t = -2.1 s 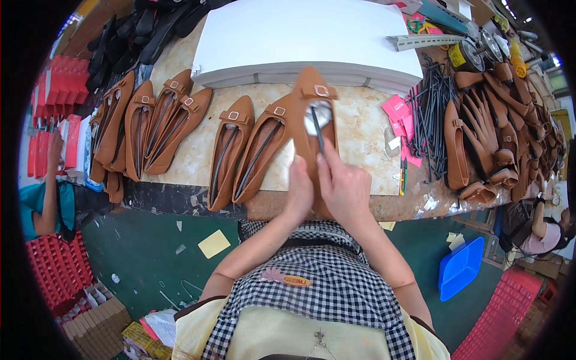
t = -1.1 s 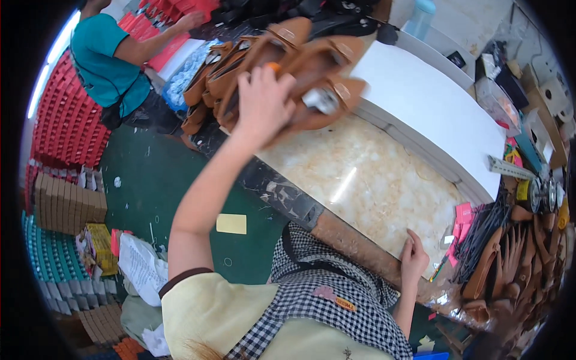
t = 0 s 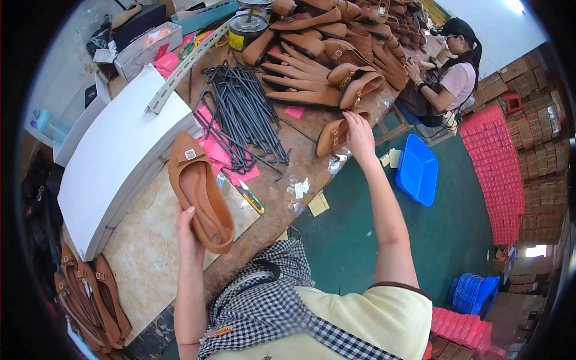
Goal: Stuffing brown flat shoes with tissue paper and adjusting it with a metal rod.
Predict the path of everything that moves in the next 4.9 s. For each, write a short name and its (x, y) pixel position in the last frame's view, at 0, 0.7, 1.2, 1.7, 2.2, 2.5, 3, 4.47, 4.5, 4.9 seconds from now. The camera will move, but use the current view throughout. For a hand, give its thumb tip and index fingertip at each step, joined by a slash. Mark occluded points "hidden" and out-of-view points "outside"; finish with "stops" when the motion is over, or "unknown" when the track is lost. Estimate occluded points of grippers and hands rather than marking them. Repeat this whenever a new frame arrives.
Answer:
brown flat shoe: (200, 192) (150, 273) (149, 272) (139, 276) stops
brown flat shoe: (335, 136) (308, 116) (137, 250) (137, 250) (137, 250) (137, 250) (137, 250) (137, 250) (137, 250) (164, 241)
brown flat shoe: (362, 89) (342, 75) (196, 235) (200, 215) (156, 203) (156, 203) (193, 218) (176, 223) stops
white tissue paper: hidden hidden hidden (108, 173) (189, 238) (175, 252) (183, 209) (172, 209) stops
white tissue paper: hidden hidden hidden hidden hidden hidden hidden (147, 267) (148, 268) (165, 236)
left hand: (190, 208)/(188, 191) (144, 287)/(150, 270) (160, 279)/(139, 277) (103, 168)/(91, 157) (201, 271)/(190, 262) (155, 241)/(139, 226) (243, 255)/(234, 256) (141, 242)/(149, 223) (141, 244)/(149, 225) (222, 264)/(212, 259)
right hand: (346, 128)/(341, 113) (331, 103)/(327, 97) (181, 224)/(187, 213) (216, 208)/(205, 190) (203, 223)/(197, 208) (195, 256)/(170, 210) (191, 209)/(171, 196) (168, 275)/(140, 272) (164, 265)/(139, 257) (172, 228)/(159, 222)

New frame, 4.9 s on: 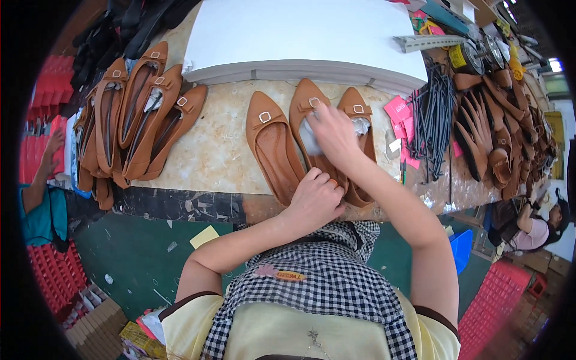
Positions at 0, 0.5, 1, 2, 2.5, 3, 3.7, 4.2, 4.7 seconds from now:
brown flat shoe: (275, 148) (275, 148) (275, 148) (275, 148) (266, 147) (272, 151) (264, 119) (274, 132) (220, 147)
white tissue paper: (311, 135) (307, 118) stops
white tissue paper: hidden hidden (306, 33) (288, 151) (255, 140) (263, 127) (264, 88) (272, 95) hidden
thin dark rod: hidden hidden hidden hidden hidden hidden (298, 129) (283, 122) (214, 160)
left hand: (342, 204)/(337, 192) (348, 174)/(333, 163) (323, 32)/(317, 11) (273, 127)/(274, 109) (309, 201)/(301, 199) (257, 171)/(249, 152) (249, 136)/(265, 122) (249, 152)/(279, 134) (285, 149)/(268, 121)
right hand: (318, 133)/(312, 117) (312, 114)/(321, 89) (367, 150)/(391, 114) (299, 149)/(301, 105) (263, 142)/(263, 130) (409, 135)/(410, 133) (322, 170)/(317, 150) (293, 148)/(293, 131) (412, 124)/(419, 128)

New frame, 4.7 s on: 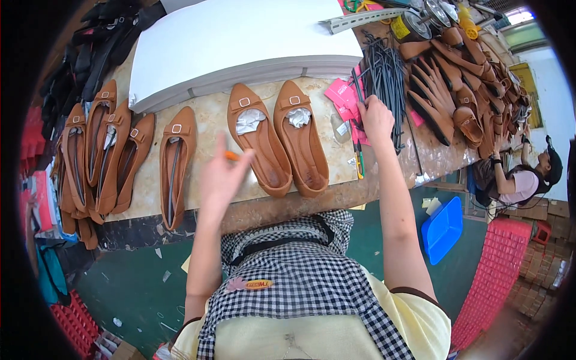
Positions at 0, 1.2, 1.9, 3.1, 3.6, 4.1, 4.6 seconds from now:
brown flat shoe: (176, 167) (176, 167) (176, 167) (176, 167) (127, 185) hidden hidden
brown flat shoe: (258, 140) (238, 150) (204, 160) (204, 160) (155, 158) hidden hidden
brown flat shoe: (301, 139) (301, 139) (283, 157) (266, 155) (173, 211) hidden hidden
white tissue paper: (298, 117) (298, 117) (287, 135) (266, 120) (187, 185) hidden hidden
white tissue paper: (249, 121) (234, 120) (208, 135) (208, 135) (155, 141) hidden hidden
thin dark rod: (358, 90) (242, 149) (198, 173) (198, 173) hidden hidden hidden
thin dark rod: hidden hidden (376, 105) (279, 169) (183, 207) hidden hidden
left hand: (230, 159)/(210, 136) (217, 165)/(237, 155) (253, 163)/(279, 159) (266, 164)/(261, 149) (152, 197)/(148, 182) (64, 157)/(64, 149) (79, 118)/(80, 105)
right hand: (360, 103)/(368, 105) (256, 172)/(257, 157) (372, 116)/(376, 113) (284, 169)/(280, 147) (327, 149)/(321, 136) (370, 175)/(368, 164) (466, 162)/(475, 153)

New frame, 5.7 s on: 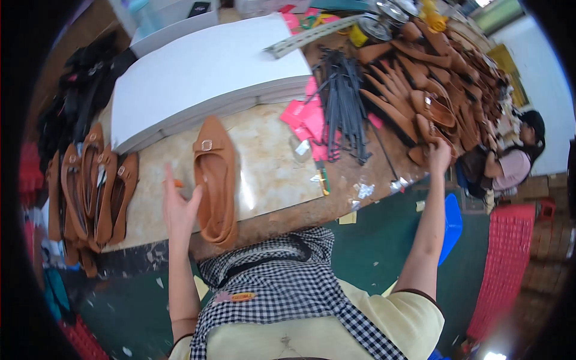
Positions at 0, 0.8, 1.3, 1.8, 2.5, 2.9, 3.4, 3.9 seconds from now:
brown flat shoe: (215, 182) (176, 202) stops
brown flat shoe: (432, 135) (215, 190) stops
left hand: (195, 188)/(172, 168) (191, 215)/(191, 181) (205, 222)/(209, 179) (189, 227)/(205, 180) (182, 258)/(215, 191) (210, 265)/(227, 255) (244, 261)/(262, 270) (200, 227)/(210, 214)
right hand: (430, 144)/(433, 138) (224, 185)/(214, 177) (221, 198)/(214, 187) (228, 197)/(221, 187) (220, 234)/(214, 223) (236, 249)/(217, 235) (244, 249)/(245, 243) (285, 143)/(283, 139)

